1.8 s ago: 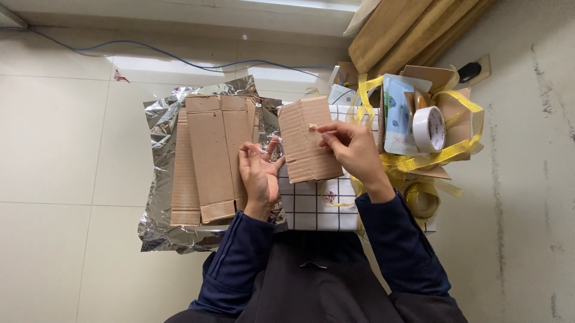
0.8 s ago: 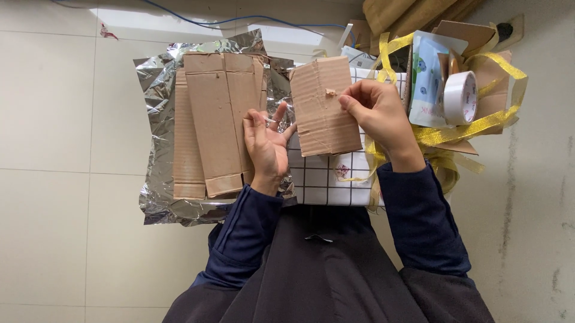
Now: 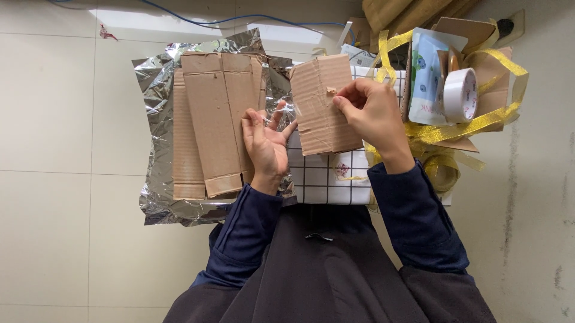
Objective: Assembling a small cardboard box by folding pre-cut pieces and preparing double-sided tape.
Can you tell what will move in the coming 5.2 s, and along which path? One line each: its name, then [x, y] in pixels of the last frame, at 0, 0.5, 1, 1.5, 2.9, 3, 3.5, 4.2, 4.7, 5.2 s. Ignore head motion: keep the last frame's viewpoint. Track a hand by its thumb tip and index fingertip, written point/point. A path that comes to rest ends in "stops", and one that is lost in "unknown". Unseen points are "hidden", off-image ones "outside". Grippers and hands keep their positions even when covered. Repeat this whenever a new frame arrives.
small cardboard box: [325, 105] [325, 105] [323, 104] [340, 105] [337, 118] [338, 117] [343, 113] [341, 111] [338, 111] [335, 113]
strip of clear tape: [296, 108] [293, 112] [288, 112] [299, 111] [321, 120] [322, 119] [326, 116] stops
left hand: [249, 111]/[256, 112] [248, 111]/[256, 113] [247, 111]/[255, 113] [257, 109]/[265, 111] [301, 110]/[301, 114] [300, 111]/[300, 114] [306, 110]/[306, 113] [309, 110]/[308, 114] [310, 108]/[310, 112] [307, 109]/[303, 112]
right hand: [337, 102]/[336, 99] [334, 103]/[345, 84] [333, 101]/[329, 101] [328, 136]/[346, 96] [347, 141]/[357, 126] [343, 146]/[348, 133] [327, 159]/[332, 138] [327, 157]/[329, 136] stops

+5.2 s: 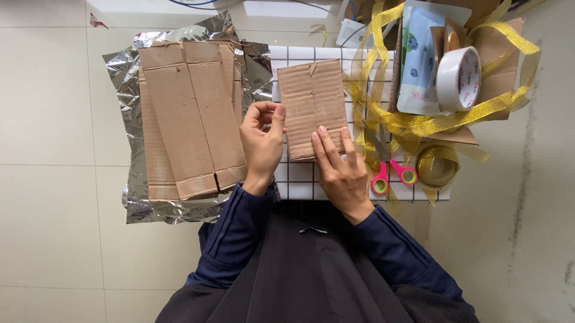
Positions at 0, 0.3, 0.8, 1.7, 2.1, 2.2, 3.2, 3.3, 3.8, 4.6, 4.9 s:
left hand: [283, 106]/[280, 109] [278, 112]/[279, 114] [276, 112]/[276, 113] [276, 110]/[278, 112] [280, 111]/[280, 113] [280, 112]/[280, 114] [280, 117]/[281, 113] [276, 123]/[281, 115] [313, 142]/[313, 111] [311, 143]/[281, 109] [313, 141]/[281, 110]
right hand: [315, 153]/[312, 134] [314, 154]/[311, 134] [313, 156]/[312, 134] [312, 154]/[312, 132] [312, 154]/[312, 133] [312, 155]/[312, 132] [311, 156]/[310, 135] [311, 156]/[310, 136] [308, 150]/[311, 113] [326, 138]/[341, 107] [321, 138]/[346, 105]

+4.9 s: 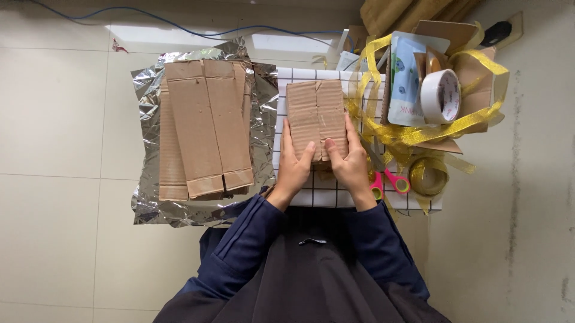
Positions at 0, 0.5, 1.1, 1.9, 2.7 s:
small cardboard box: [317, 122] [309, 118] [313, 134] stops
left hand: [316, 146]/[287, 118] [322, 151]/[285, 128] [336, 178]/[310, 163] [325, 153]/[307, 118] [297, 139]/[270, 115]
right hand: [323, 142]/[345, 113] [331, 119]/[329, 95] [320, 109]/[309, 107] [311, 149]/[316, 121] [340, 147]/[358, 120]

